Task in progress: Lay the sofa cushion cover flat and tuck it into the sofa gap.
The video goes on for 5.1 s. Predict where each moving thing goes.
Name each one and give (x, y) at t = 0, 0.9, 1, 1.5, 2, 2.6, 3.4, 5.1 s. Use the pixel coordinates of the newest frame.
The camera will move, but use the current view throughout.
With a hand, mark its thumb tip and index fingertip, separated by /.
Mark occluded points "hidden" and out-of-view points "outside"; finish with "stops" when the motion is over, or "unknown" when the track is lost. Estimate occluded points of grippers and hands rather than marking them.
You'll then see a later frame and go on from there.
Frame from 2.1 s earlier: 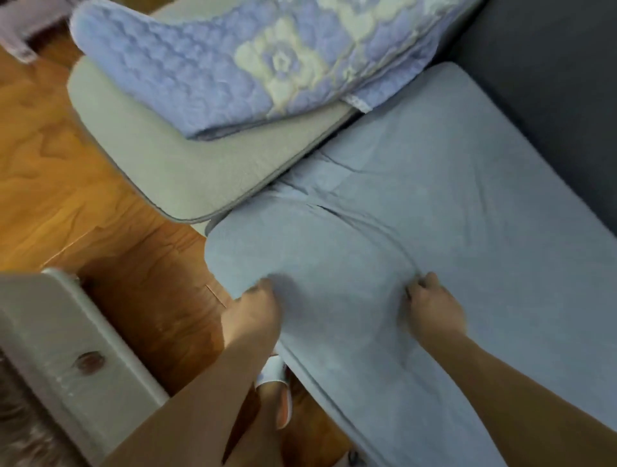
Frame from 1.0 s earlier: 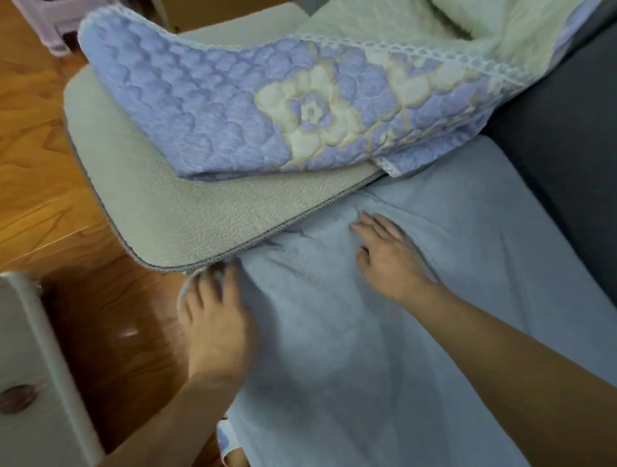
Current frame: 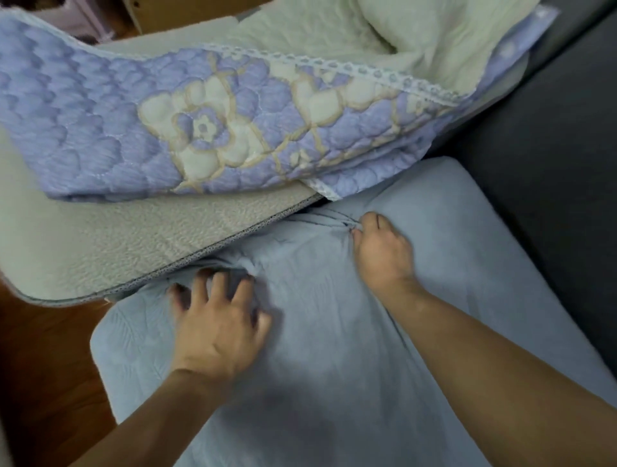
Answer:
blue-gray sofa cushion cover: (357, 356) (376, 319) (367, 317) (375, 301) (385, 309) (385, 297) (407, 286) (393, 275)
left hand: (255, 315)/(238, 294) (286, 238)/(277, 243) (287, 237)/(277, 242) (305, 251)/(305, 227) (343, 230)/(314, 218) (347, 207)/(331, 214) (352, 193)/(349, 193) (369, 190)/(355, 201)
right hand: (357, 232)/(366, 230) (398, 184)/(400, 175) (408, 174)/(410, 168) (425, 157)/(432, 157) (397, 217)/(401, 192) (393, 183)/(400, 186) (461, 180)/(466, 177) (392, 179)/(398, 188)

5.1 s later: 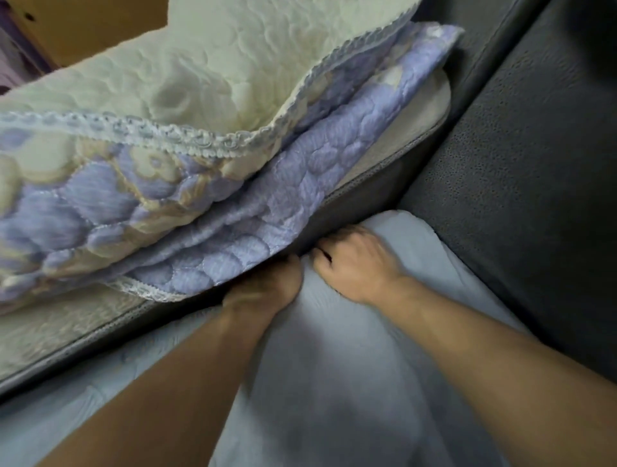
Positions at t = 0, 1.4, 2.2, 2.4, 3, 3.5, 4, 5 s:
blue-gray sofa cushion cover: (337, 385) (375, 406) outside outside outside outside outside outside
left hand: (296, 266)/(292, 278) (291, 284)/(274, 291) (59, 417)/(47, 398) (60, 412)/(70, 398) (83, 464)/(73, 423) (124, 370)/(133, 364) (35, 455)/outside outside
right hand: (316, 251)/(331, 259) (435, 250)/(451, 262) (297, 293)/(287, 266) (300, 292)/(295, 276) (129, 419)/(155, 351) (128, 357)/(164, 348) (153, 359)/(165, 359) (113, 365)/(151, 370)

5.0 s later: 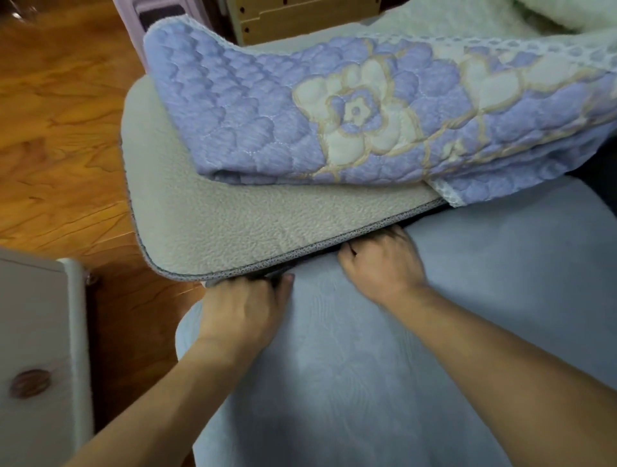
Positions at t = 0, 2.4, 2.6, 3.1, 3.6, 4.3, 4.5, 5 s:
blue-gray sofa cushion cover: (405, 385) (405, 406) (417, 436) (400, 417) (387, 392) (387, 388) (388, 389) (398, 406)
left hand: (287, 277)/(258, 301) (169, 330)/(180, 328) (236, 337)/(196, 329) (190, 339)/(200, 334) (233, 350)/(239, 350) (216, 314)/(220, 305) (216, 329)/(222, 301) (212, 289)/(214, 295)
right hand: (351, 248)/(367, 259) (367, 236)/(378, 240) (365, 285)/(376, 251) (315, 285)/(324, 264) (316, 289)/(327, 278) (313, 287)/(321, 271) (315, 287)/(326, 274) (314, 287)/(326, 271)

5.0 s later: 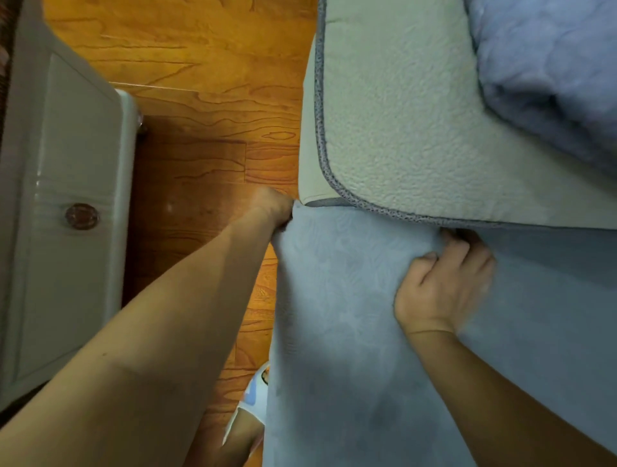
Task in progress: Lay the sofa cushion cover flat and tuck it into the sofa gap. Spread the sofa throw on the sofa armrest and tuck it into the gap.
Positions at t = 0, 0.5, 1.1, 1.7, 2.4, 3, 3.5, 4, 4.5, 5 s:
blue-gray sofa cushion cover: (424, 376) (490, 415) outside stops
purple floral quilted throw: (554, 72) (554, 72) (554, 72) outside outside outside outside outside (524, 152) outside
left hand: (293, 202)/(291, 208) (362, 353)/(363, 293) outside unknown
right hand: (435, 256)/(450, 244) (438, 262)/(444, 229) outside unknown

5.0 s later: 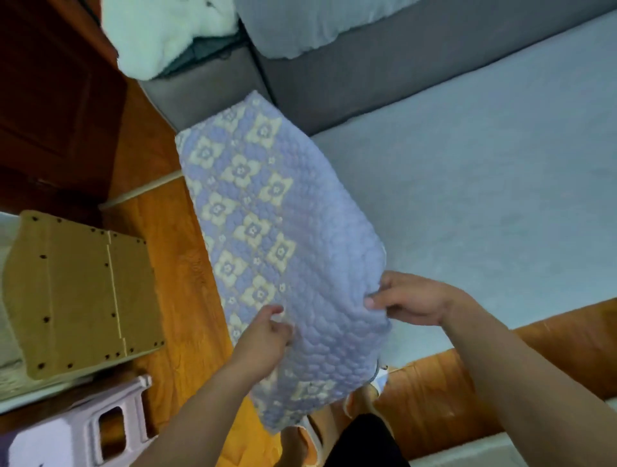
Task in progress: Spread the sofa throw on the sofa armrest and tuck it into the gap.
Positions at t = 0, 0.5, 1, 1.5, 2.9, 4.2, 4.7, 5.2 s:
purple floral quilted throw: (284, 255) (283, 250) (267, 219) (239, 222) (255, 205) (254, 232) (260, 294) (273, 296)
left hand: (289, 322)/(287, 309) (253, 282)/(250, 264) (246, 184)/(248, 156) (208, 133)/(233, 151) (186, 142)/(183, 149) (234, 338)/(235, 325) (304, 424)/(263, 410) (286, 459)/(288, 464)
right hand: (360, 310)/(347, 303) (371, 262)/(364, 283) (328, 174)/(314, 191) (236, 224)/(252, 253) (296, 141)/(299, 143) (361, 382)/(347, 379) (368, 413)/(365, 408) (414, 408)/(409, 412)

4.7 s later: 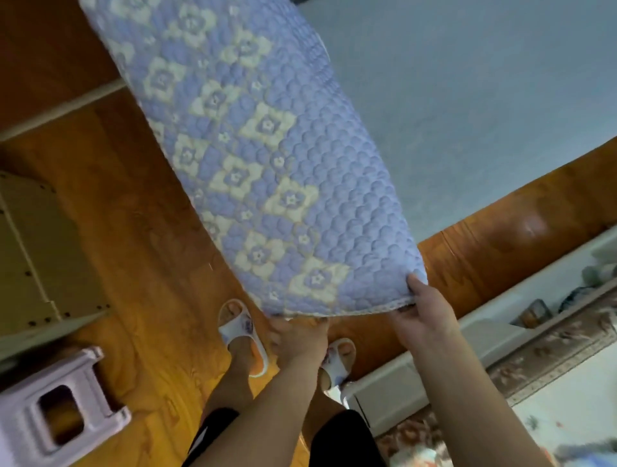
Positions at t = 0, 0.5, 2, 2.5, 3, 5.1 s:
purple floral quilted throw: (260, 159) (279, 160) (210, 35) (227, 61) (207, 48) (212, 61)
left hand: (326, 311)/(273, 313) (317, 345)/(317, 353) outside/(103, 7) unknown
right hand: (400, 275)/(391, 278) (446, 257)/(432, 273) outside outside outside outside

